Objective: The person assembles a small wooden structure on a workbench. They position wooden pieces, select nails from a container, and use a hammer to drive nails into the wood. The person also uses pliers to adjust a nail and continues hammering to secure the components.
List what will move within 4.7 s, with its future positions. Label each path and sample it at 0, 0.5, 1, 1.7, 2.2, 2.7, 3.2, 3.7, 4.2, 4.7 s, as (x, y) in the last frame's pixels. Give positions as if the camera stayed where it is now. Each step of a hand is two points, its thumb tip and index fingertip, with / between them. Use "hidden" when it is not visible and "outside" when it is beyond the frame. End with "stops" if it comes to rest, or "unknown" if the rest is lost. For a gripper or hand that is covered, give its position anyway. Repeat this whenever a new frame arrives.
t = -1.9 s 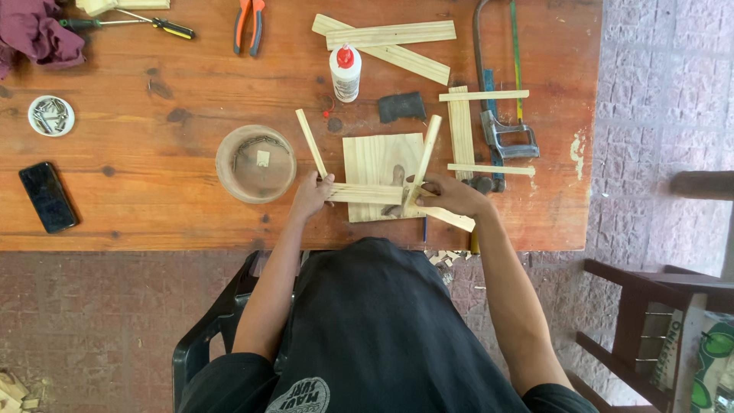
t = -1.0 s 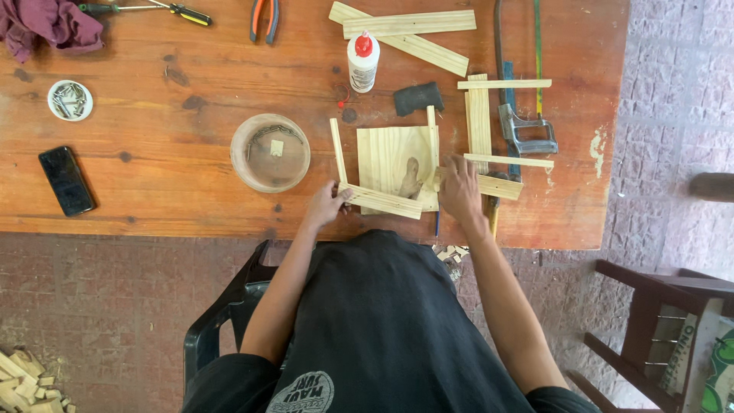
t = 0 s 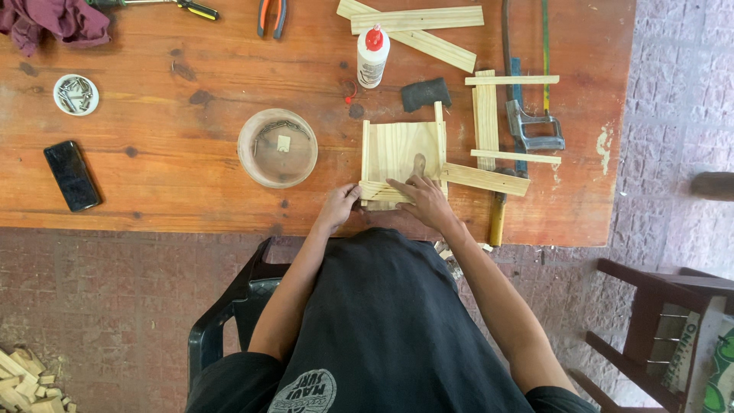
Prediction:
wooden slat with attached stick (L-shaped piece): (392, 192) (399, 191) (402, 192) (404, 191) (414, 191) (400, 193) (381, 183) stops
left hand: (362, 187)/(369, 192) (368, 191)/(365, 182) (367, 191)/(365, 184) (369, 192)/(364, 179) (382, 206)/(374, 177) (330, 183)/(329, 182) (262, 170)/(265, 171) (271, 143)/(263, 124) (257, 137)/(260, 126) (274, 131)/(277, 123)
right hand: (397, 208)/(388, 180) (398, 205)/(392, 181) (399, 204)/(394, 182) (398, 205)/(398, 180) (451, 178)/(457, 158) (403, 183)/(406, 180) (354, 123)/(356, 119) (300, 161)/(296, 144) stops

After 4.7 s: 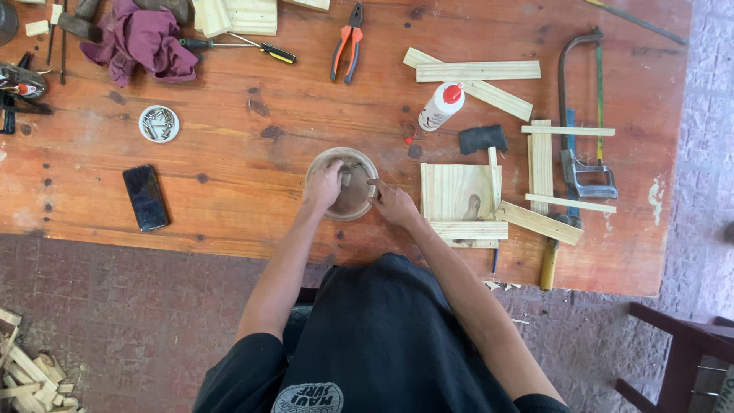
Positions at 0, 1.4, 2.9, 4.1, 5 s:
wooden slat with attached stick (L-shaped piece): (469, 231) (469, 231) (469, 231) (469, 231) (486, 237)
small metal nail: hidden hidden (388, 187) (419, 222) (438, 232)
left hand: (342, 170)/(344, 162) (341, 172)/(342, 164) (390, 184)/(389, 179) (421, 222)/(420, 217) (440, 235)/(440, 231)
right hand: (371, 200)/(368, 183) (371, 200)/(368, 184) (387, 188)/(384, 185) (534, 242)/(534, 250) (555, 247)/(567, 245)

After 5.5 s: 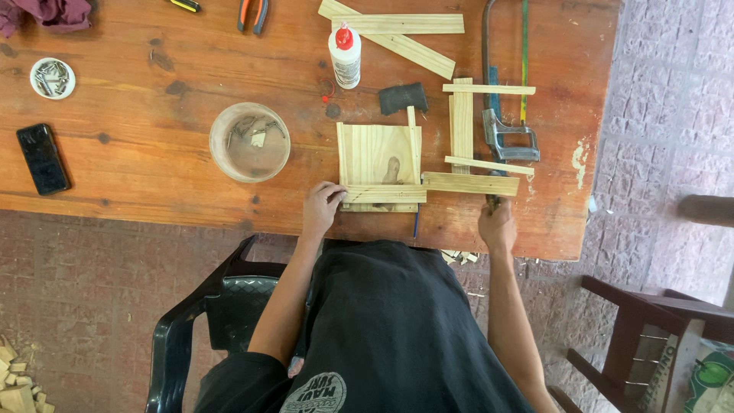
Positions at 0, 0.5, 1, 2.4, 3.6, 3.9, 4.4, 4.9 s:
hammer with yellow handle: (493, 203) (525, 221) (552, 224) (430, 190) stops
flat wooden slat: (470, 184) (487, 194) (489, 185) stops
right hand: (483, 208)/(494, 207) (514, 209)/(515, 211) (558, 209)/(543, 221) (419, 190)/(428, 194) (425, 189)/(432, 193) stops

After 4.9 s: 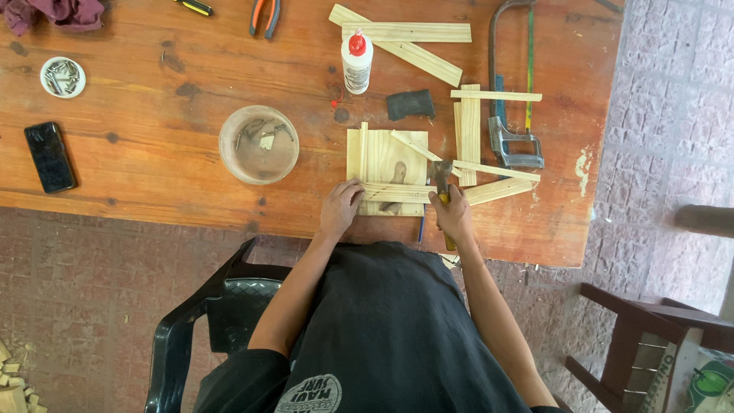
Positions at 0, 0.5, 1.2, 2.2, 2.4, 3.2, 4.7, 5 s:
hammer with yellow handle: (444, 195) (392, 199) (380, 201) (380, 204) (380, 203) (387, 201) (377, 202) (378, 201)
right hand: (433, 196)/(442, 199) (389, 202)/(393, 211) (377, 207)/(385, 209) (378, 207)/(387, 212) (377, 208)/(387, 211) (385, 205)/(393, 212) (374, 209)/(382, 210) (374, 206)/(385, 212)

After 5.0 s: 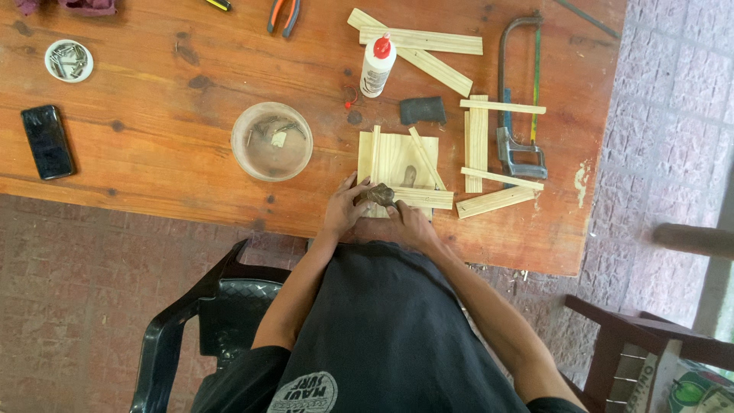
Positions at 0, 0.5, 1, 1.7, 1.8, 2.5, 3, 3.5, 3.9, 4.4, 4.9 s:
hammer with yellow handle: (390, 203) (401, 206) (394, 208) (401, 208) (394, 204) (393, 206) (390, 206) (393, 206) (399, 202) (408, 216) (409, 210)
right hand: (388, 207)/(395, 214) (402, 208)/(400, 212) (392, 212)/(396, 216) (394, 220)/(396, 219) (391, 208)/(396, 213) (393, 208)/(393, 215) (387, 211)/(393, 215) (392, 208)/(395, 214) (398, 210)/(401, 212) (394, 220)/(404, 218) (401, 204)/(410, 203)

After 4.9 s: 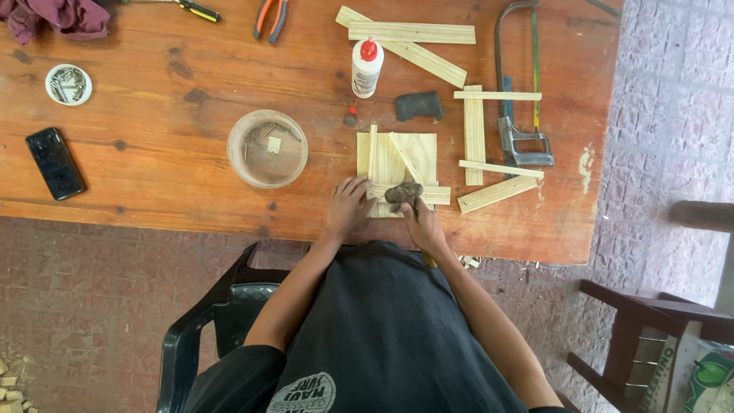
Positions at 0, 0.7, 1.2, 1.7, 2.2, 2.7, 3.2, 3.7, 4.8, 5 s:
hammer with yellow handle: (409, 209) (391, 203) (396, 207) (397, 206) (395, 205) (395, 203) (393, 202) (392, 198) (464, 191) (464, 188)
wooden slat with attached stick (L-shaped piece): (424, 195) (413, 195) (415, 195) (415, 196) (414, 198) (412, 196) (412, 195) (412, 195) (408, 198) (403, 200)
right hand: (400, 204)/(411, 202) (380, 209)/(391, 193) (384, 214)/(397, 205) (389, 213)/(400, 203) (385, 212)/(400, 198) (385, 209)/(399, 196) (385, 208)/(397, 198) (383, 203)/(395, 198) (454, 196)/(466, 190) (454, 196)/(466, 186)

